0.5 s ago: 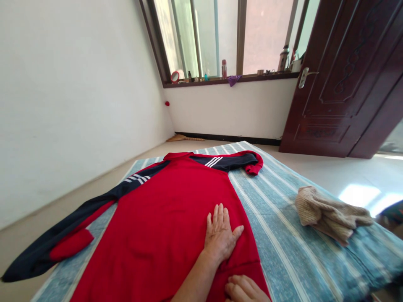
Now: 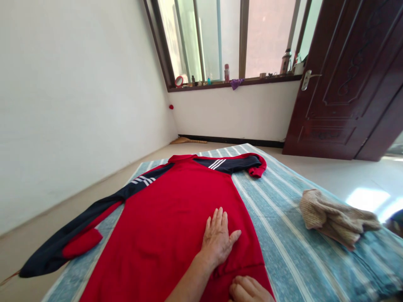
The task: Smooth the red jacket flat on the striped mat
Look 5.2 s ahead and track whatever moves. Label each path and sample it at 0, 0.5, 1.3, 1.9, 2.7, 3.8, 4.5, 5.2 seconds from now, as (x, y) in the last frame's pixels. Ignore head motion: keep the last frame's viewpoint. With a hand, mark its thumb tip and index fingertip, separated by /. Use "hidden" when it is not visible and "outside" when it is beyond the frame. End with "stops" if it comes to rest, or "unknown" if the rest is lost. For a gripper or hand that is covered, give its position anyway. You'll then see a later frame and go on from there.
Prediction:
red jacket with navy sleeves: (183, 226) (182, 223) (181, 210) (183, 203) (181, 197) (181, 193) stops
left hand: (237, 230)/(225, 213) (238, 231)/(225, 213) (235, 235)/(224, 217) (217, 188)/(215, 184) (217, 173)/(210, 170) (202, 168)/(195, 168) (196, 166)/(190, 167) (188, 167)/(181, 168)

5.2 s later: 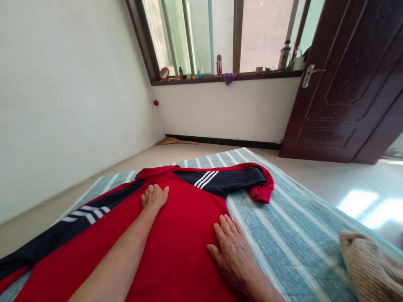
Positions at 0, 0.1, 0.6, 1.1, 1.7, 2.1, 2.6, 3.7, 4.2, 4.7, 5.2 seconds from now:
red jacket with navy sleeves: (149, 238) (149, 238) (149, 238) (150, 240) (152, 242) (156, 242) (159, 245) (159, 253) (159, 256) (157, 267) (158, 270)
left hand: (166, 187)/(157, 188) (166, 187)/(157, 187) (167, 187)/(153, 187) (167, 186)/(152, 186) (156, 191)/(147, 195) (149, 196)/(139, 201) (147, 199)/(140, 202) (119, 218)/(110, 222) (118, 228)/(110, 227) (100, 242)/(87, 247) (95, 252)/(81, 252)

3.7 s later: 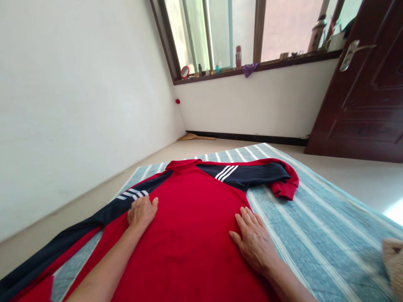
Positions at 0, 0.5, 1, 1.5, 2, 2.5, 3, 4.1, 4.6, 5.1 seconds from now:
red jacket with navy sleeves: (188, 230) (188, 232) (187, 240) (187, 243) (188, 246) (185, 251) (186, 249) (189, 249) (189, 257) (189, 258)
left hand: (155, 198)/(149, 200) (155, 206)/(149, 205) (144, 214)/(135, 217) (141, 221)/(131, 220) (136, 230)/(124, 223) (132, 238)/(122, 227) (134, 229)/(124, 227) (147, 219)/(136, 217) (137, 235)/(124, 229) (131, 248)/(120, 240)

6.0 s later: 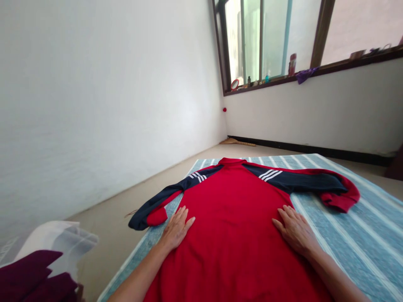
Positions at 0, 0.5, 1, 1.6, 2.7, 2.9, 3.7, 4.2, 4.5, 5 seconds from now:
left hand: (192, 220)/(188, 211) (189, 233)/(185, 220) (190, 245)/(182, 228) (187, 258)/(177, 238) (185, 258)/(178, 238) (186, 246)/(181, 229) (210, 190)/(205, 186) (213, 187)/(206, 183) stops

